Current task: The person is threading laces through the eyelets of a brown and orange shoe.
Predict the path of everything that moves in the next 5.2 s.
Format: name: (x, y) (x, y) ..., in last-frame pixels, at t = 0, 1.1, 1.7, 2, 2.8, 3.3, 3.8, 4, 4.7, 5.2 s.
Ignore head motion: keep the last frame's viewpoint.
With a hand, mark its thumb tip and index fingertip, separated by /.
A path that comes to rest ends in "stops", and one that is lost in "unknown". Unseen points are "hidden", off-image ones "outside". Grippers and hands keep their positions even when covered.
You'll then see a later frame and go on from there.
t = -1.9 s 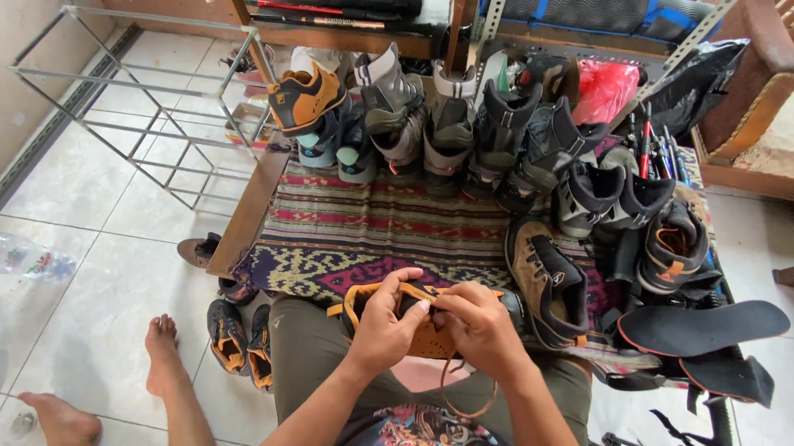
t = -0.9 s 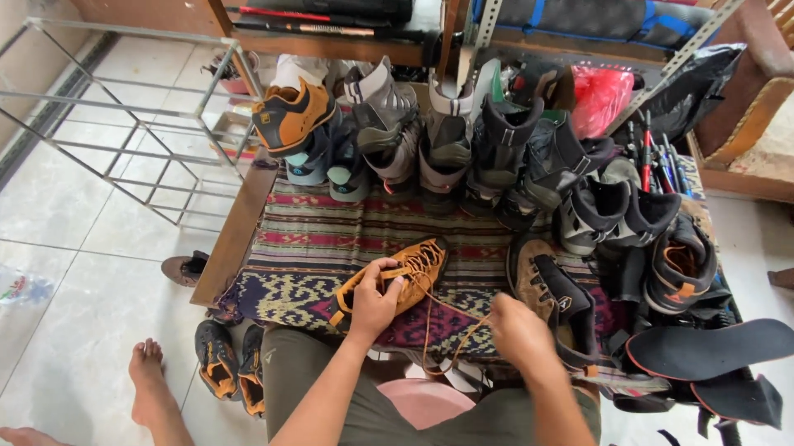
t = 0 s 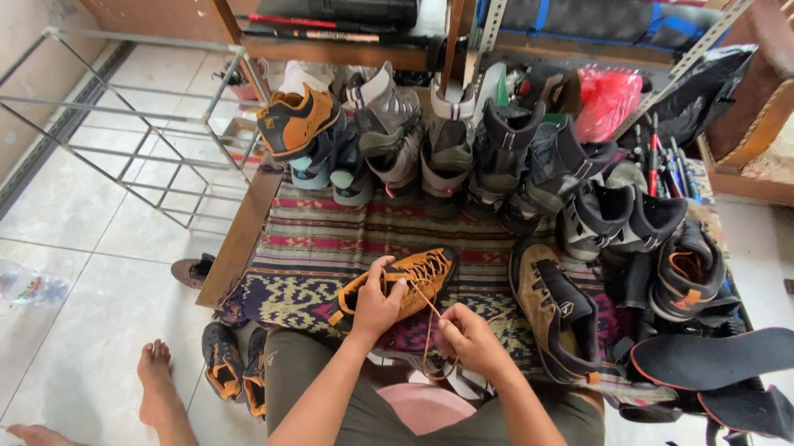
orange shoelace: (429, 304) (449, 307) (422, 291) (417, 288) (418, 281) (413, 264) (414, 271) (409, 272) (420, 279) (436, 277)
left hand: (403, 279)/(397, 261) (403, 305)/(399, 285) (402, 300)/(400, 288) (403, 301)/(401, 291) (398, 288)/(391, 282) (408, 254)/(399, 248) (364, 244)/(372, 249) (352, 250)/(360, 255) (320, 250)/(297, 233) (402, 277)/(416, 276)
right hand: (440, 320)/(443, 333) (531, 319)/(537, 325) (424, 298)/(421, 296) (419, 295)/(415, 295) (416, 294)/(404, 282) (409, 278)/(411, 284) (437, 261)/(442, 247) (426, 289)/(424, 278) (488, 294)/(479, 292) (511, 313)/(502, 305)

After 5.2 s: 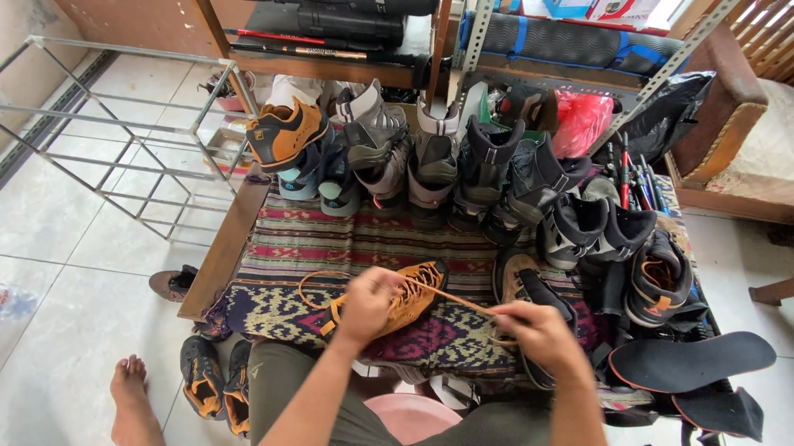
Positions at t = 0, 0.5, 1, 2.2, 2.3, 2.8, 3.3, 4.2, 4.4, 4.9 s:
orange shoelace: (424, 286) (422, 307) (405, 286) (409, 292) (411, 292) (405, 296) (404, 298) (393, 302) (392, 302) (424, 297)
left hand: (391, 287)/(405, 286) (393, 301)/(370, 281) (377, 283)/(374, 273) (383, 290)/(381, 279) (382, 289)/(380, 279) (384, 292)/(381, 281) (388, 299)/(382, 284) (394, 311)/(382, 273) (393, 310)/(383, 274) (395, 311)/(388, 278)
right hand: (497, 321)/(488, 314) (560, 316)/(558, 317) (422, 300)/(417, 292) (408, 307)/(404, 305) (408, 306)/(405, 303) (409, 305)/(407, 293) (413, 307)/(416, 293) (404, 300)/(406, 306) (403, 297)/(408, 303) (491, 247)/(490, 249)

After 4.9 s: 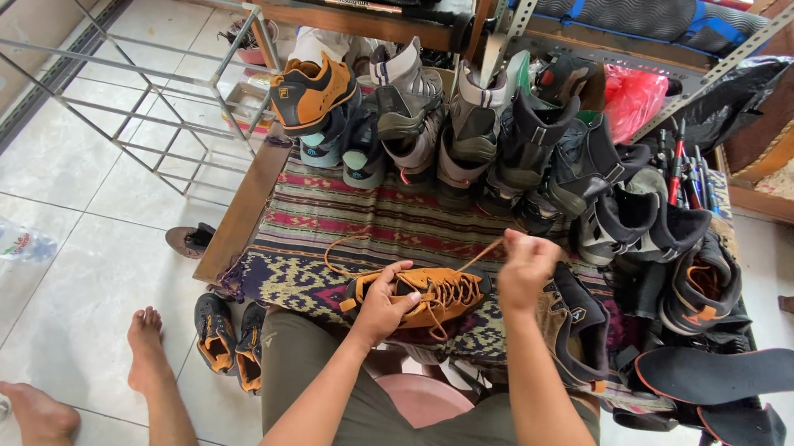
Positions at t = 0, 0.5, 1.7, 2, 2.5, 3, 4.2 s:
orange shoelace: (449, 285) (436, 296) (444, 290) (435, 288) (451, 297) (443, 313) (436, 293)
left hand: (417, 296)/(411, 261) (416, 294)/(410, 264) (418, 290)/(413, 268) (418, 279)/(418, 275) (448, 317)/(450, 308) (442, 374)/(449, 360) (417, 278)/(417, 265)
right hand: (527, 238)/(526, 241) (445, 271)/(443, 282) (474, 239)/(467, 253) (451, 294)/(449, 309) (432, 360)/(419, 351) (491, 296)/(480, 282) (451, 290)/(451, 283)

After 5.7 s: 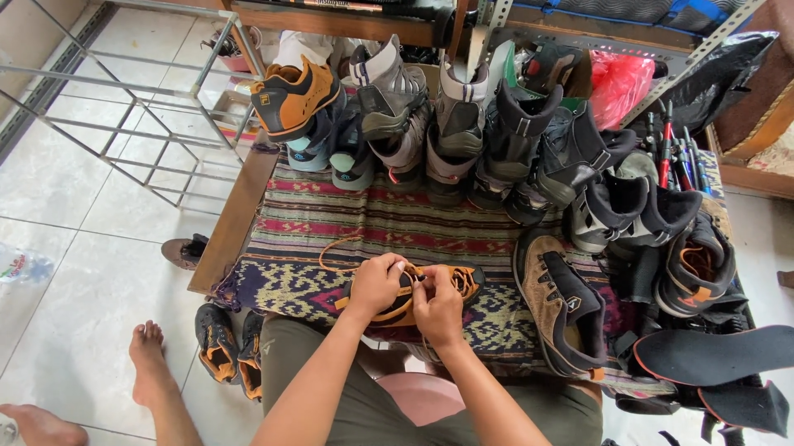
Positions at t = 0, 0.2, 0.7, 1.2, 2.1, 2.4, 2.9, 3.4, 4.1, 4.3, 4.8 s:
left hand: (402, 263)/(409, 263) (402, 264)/(409, 263) (409, 270)/(413, 270) (409, 266)/(410, 271) (407, 267)/(408, 272) (408, 266)/(410, 272) (407, 288)/(409, 277) (406, 283)/(410, 270) (402, 281)/(408, 262) (401, 282)/(406, 262) (395, 279)/(406, 267)
right hand: (420, 284)/(426, 274) (420, 285)/(426, 276) (424, 285)/(424, 276) (420, 283)/(425, 275) (420, 283)/(427, 275) (428, 281)/(426, 275) (429, 270)/(419, 272) (421, 268)/(419, 263) (418, 279)/(412, 279) (419, 281)/(411, 283) (409, 287)/(419, 285)

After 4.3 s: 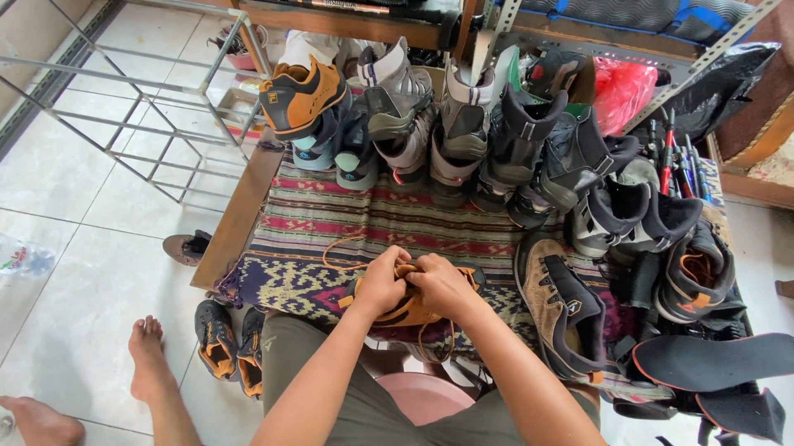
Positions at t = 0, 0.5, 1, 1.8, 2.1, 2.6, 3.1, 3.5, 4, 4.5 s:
orange shoelace: (414, 279) (410, 275) (433, 293) (426, 294) (426, 294) (428, 309) (462, 319) (421, 289) (404, 280) (412, 293)
left hand: (403, 282)/(409, 263) (397, 279)/(408, 267) (396, 270)/(410, 263) (402, 268)/(410, 263) (401, 268)/(408, 261) (459, 357)/(457, 365) (420, 321)/(410, 300) (418, 308)/(413, 316) (417, 305)/(416, 314) (415, 308)/(414, 309)
right hand: (420, 282)/(412, 284) (411, 287)/(421, 285) (452, 372)/(451, 378) (432, 387)/(447, 385) (432, 399)/(442, 404) (507, 353)/(500, 354) (590, 309)/(597, 325) (430, 281)/(422, 283) (426, 293)/(422, 299) (423, 300)/(415, 308)

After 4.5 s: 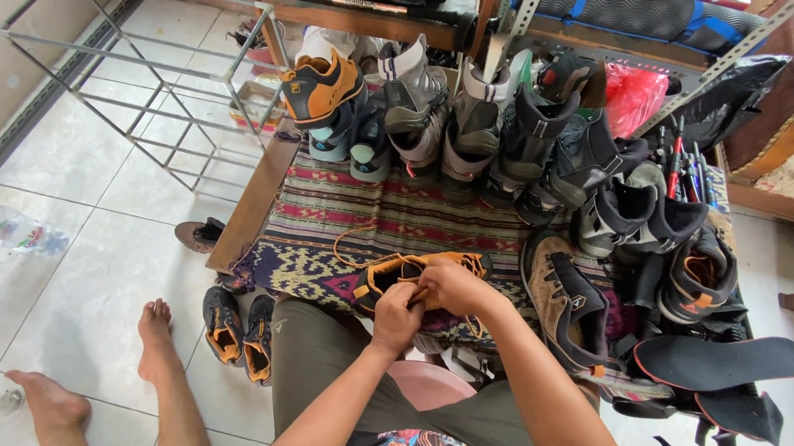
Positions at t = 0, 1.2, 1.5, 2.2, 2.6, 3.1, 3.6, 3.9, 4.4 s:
orange and black shoe: (419, 280) (424, 281) (424, 281) (430, 283) (433, 287) (438, 285) (433, 286) (451, 301) (455, 299)
orange shoelace: (422, 279) (445, 273) (444, 281) (452, 274) (449, 278) (457, 274) (454, 273) (462, 264) (465, 264)
left hand: (424, 295)/(423, 295) (428, 302)/(425, 294) (427, 299)/(424, 293) (401, 271)/(405, 261) (431, 284)/(433, 286) (431, 285)/(441, 282) (420, 264)/(421, 261) (434, 280)/(433, 282) (437, 289)/(439, 291)
right hand: (431, 286)/(424, 293) (431, 302)/(434, 291) (450, 292)/(454, 304) (457, 298)/(460, 280) (448, 295)/(455, 263) (469, 294)/(475, 270) (462, 293)/(452, 285) (458, 281)/(459, 277) (452, 295)/(454, 296)

